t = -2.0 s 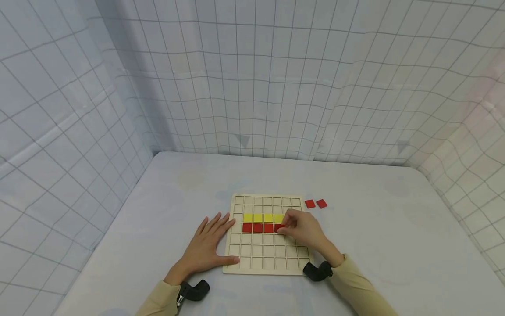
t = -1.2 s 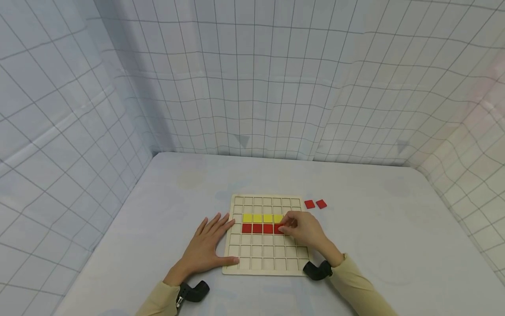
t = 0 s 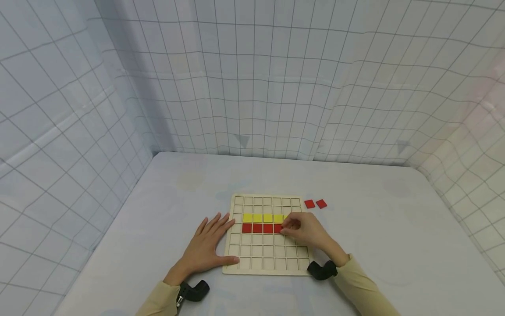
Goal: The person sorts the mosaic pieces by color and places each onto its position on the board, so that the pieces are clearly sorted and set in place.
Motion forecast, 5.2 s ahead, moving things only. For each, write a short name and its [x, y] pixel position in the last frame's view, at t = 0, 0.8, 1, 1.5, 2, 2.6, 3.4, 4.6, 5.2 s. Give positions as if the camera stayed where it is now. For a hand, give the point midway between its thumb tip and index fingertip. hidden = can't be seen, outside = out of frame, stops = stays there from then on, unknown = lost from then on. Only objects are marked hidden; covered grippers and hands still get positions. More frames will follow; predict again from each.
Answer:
red square tile: [309, 204] [309, 204] [309, 204] [310, 204] [312, 210] [314, 216] [314, 218] [290, 228] [290, 228]
right hand: [274, 230] [298, 204] [299, 202] [302, 205] [304, 212] [306, 217] [308, 219] [283, 228] [283, 228]

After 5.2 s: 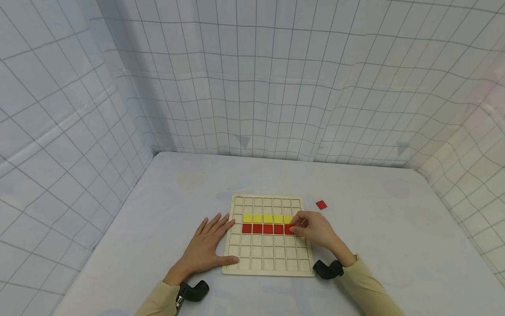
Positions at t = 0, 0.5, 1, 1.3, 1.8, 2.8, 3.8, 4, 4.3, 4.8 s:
red square tile: [321, 205] [321, 205] [321, 205] [321, 205] [322, 205] [323, 208] [322, 212] [322, 213] [316, 217] [305, 227]
right hand: [283, 229] [283, 230] [285, 227] [299, 212] [313, 202] [314, 208] [315, 212] [315, 213] [311, 218] [300, 227]

